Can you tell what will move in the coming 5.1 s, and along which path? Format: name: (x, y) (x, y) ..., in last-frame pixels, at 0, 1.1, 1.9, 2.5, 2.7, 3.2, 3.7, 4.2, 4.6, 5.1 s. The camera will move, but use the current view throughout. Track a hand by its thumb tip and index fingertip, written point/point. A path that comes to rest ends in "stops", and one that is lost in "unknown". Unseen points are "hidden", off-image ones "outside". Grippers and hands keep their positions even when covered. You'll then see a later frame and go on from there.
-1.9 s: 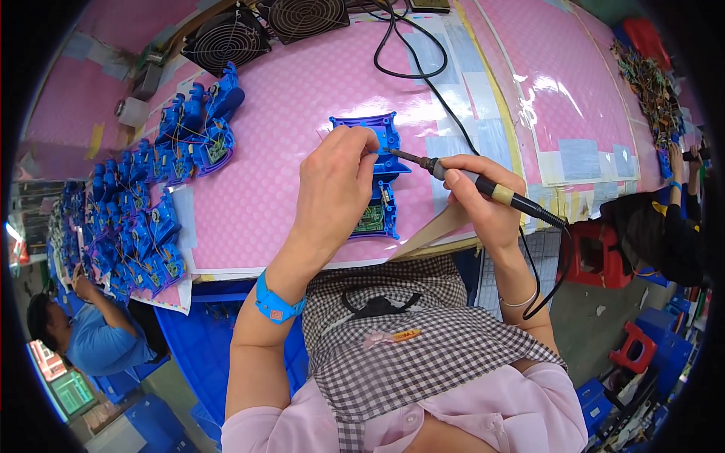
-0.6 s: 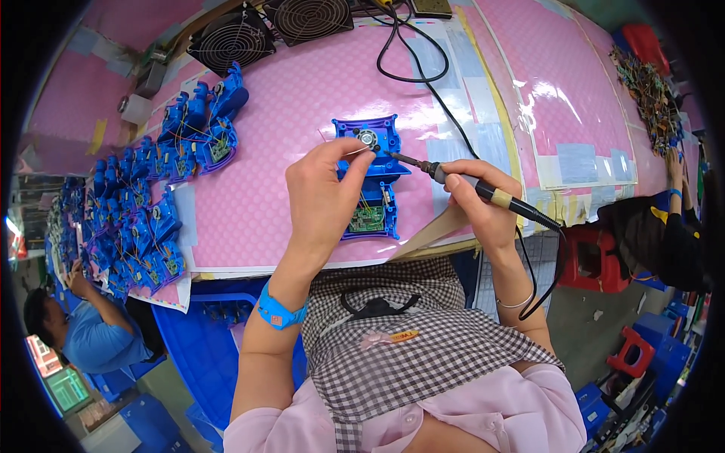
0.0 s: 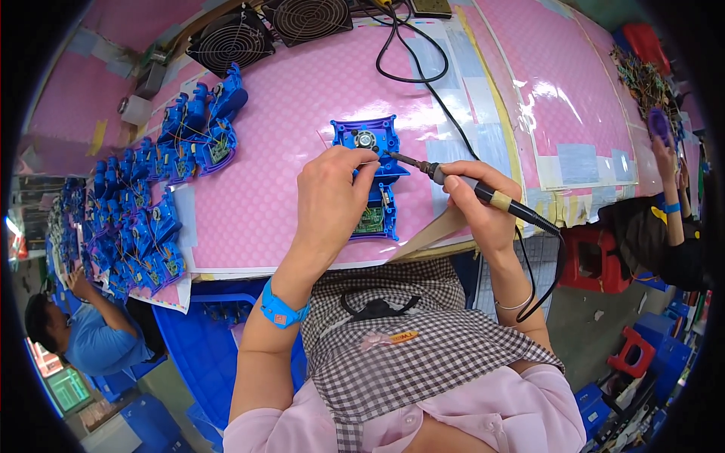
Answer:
soldering iron: (480, 190) (483, 191) (490, 188) (465, 192) (464, 193) (527, 177) (633, 180) (622, 144) (491, 175) (446, 175)
blue toy housing with speaker and circuit board: (375, 181) (375, 181) (375, 181) (375, 181) (375, 181) (375, 181) (375, 181) (346, 168) (181, 228) (185, 234)
blue housing half with speaker: (658, 122) (658, 122) (658, 122) (658, 122) (658, 122) (658, 122) (639, 145) (611, 117) (424, 146) (378, 181)
blue housing half with circuit board: (660, 131) (660, 131) (660, 131) (660, 131) (660, 131) (660, 131) (637, 156) (615, 128) (441, 154) (392, 218)
thin solder wire: hidden hidden (359, 160) (349, 161) (349, 162) (354, 158) hidden hidden hidden (360, 207)
left hand: (373, 165)/(371, 158) (374, 164)/(371, 156) (364, 163)/(362, 155) (353, 161)/(353, 153) (354, 162)/(354, 154) (357, 160)/(356, 152) (359, 165)/(351, 157) (347, 191)/(341, 191) (200, 230)/(188, 225) (374, 203)/(353, 206)
right hand: (450, 180)/(445, 166) (455, 182)/(451, 168) (473, 178)/(467, 164) (436, 181)/(430, 167) (433, 182)/(428, 167) (519, 167)/(512, 148) (620, 151)/(643, 161) (606, 122)/(622, 130) (448, 168)/(477, 133) (407, 180)/(426, 161)

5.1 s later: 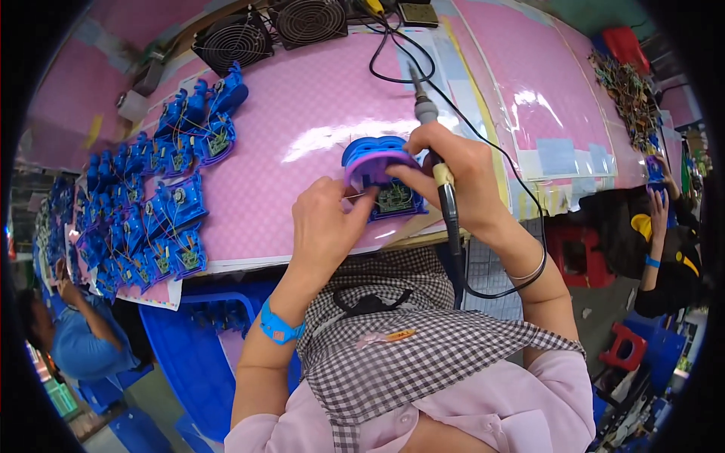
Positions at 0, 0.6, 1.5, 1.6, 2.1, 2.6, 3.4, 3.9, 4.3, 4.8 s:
soldering iron: (437, 161) (424, 145) (443, 184) (440, 182) (430, 190) (457, 186) (450, 177) (461, 171) (454, 176) (452, 179)
blue housing half with speaker: (379, 161) (377, 113) (344, 145) stops
blue housing half with circuit board: (391, 198) (365, 203) (357, 205) stops
thin solder wire: (356, 197) (332, 209) hidden hidden hidden hidden hidden hidden (307, 170) hidden
left hand: (369, 193)/(349, 197) (352, 210)/(331, 213) (314, 164)/(316, 154) (315, 161)/(315, 153) (318, 160)/(319, 153) (325, 163)/(325, 151) (350, 157)/(352, 144) (316, 163)/(308, 164) (317, 163)/(311, 161) (347, 166)/(345, 159)
right hand: (402, 167)/(420, 148) (407, 151)/(416, 143) (418, 175)/(405, 169) (414, 173)/(402, 168) (403, 182)/(393, 173) (429, 177)/(422, 163) (421, 171)/(413, 160) (432, 163)/(424, 155) (423, 169)/(416, 159) (424, 173)/(416, 160)

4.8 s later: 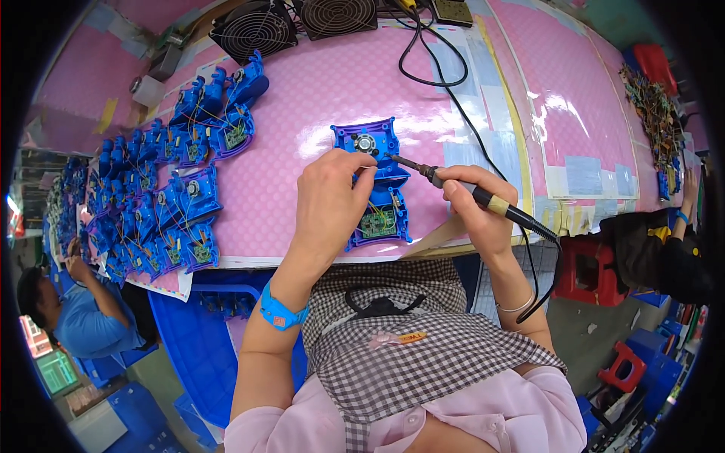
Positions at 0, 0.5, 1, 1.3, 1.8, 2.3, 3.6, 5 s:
soldering iron: (478, 194) (478, 194) (481, 195) (480, 195) (477, 195) (485, 198) (486, 198) (453, 193)
left hand: (369, 169)/(367, 161) (370, 168)/(369, 163) (370, 168)/(369, 163) (371, 167)/(370, 161) (371, 167)/(370, 162) (371, 167)/(368, 162) (339, 165)/(340, 164) (354, 161)/(350, 157)
right hand: (449, 184)/(442, 170) (451, 184)/(444, 170) (451, 186)/(444, 171) (452, 185)/(445, 171) (449, 185)/(442, 171) (455, 189)/(449, 174) (459, 187)/(452, 173) (423, 183)/(416, 170)

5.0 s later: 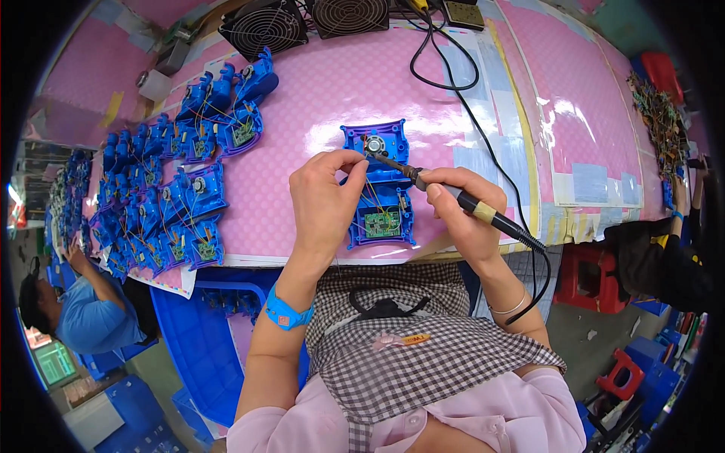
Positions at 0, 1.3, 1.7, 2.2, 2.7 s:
soldering iron: (462, 198) (523, 31) (494, 16) stops
blue housing half with speaker: (376, 149) (376, 149) (376, 149) (271, 188) (212, 261)
blue housing half with circuit board: (382, 220) (382, 220) (382, 220) (283, 248) (229, 291)
thin solder wire: (355, 164) hidden hidden (247, 326) (337, 270)
left hand: (364, 163)/(360, 158) (355, 168)/(354, 163) (292, 178)/(299, 190) (197, 295)/(195, 277) (221, 289)/(208, 262)
right hand: (432, 188)/(426, 174) (505, 10)/(498, 8) (460, 45)/(445, 39) (310, 245)/(295, 183) (321, 238)/(321, 240)

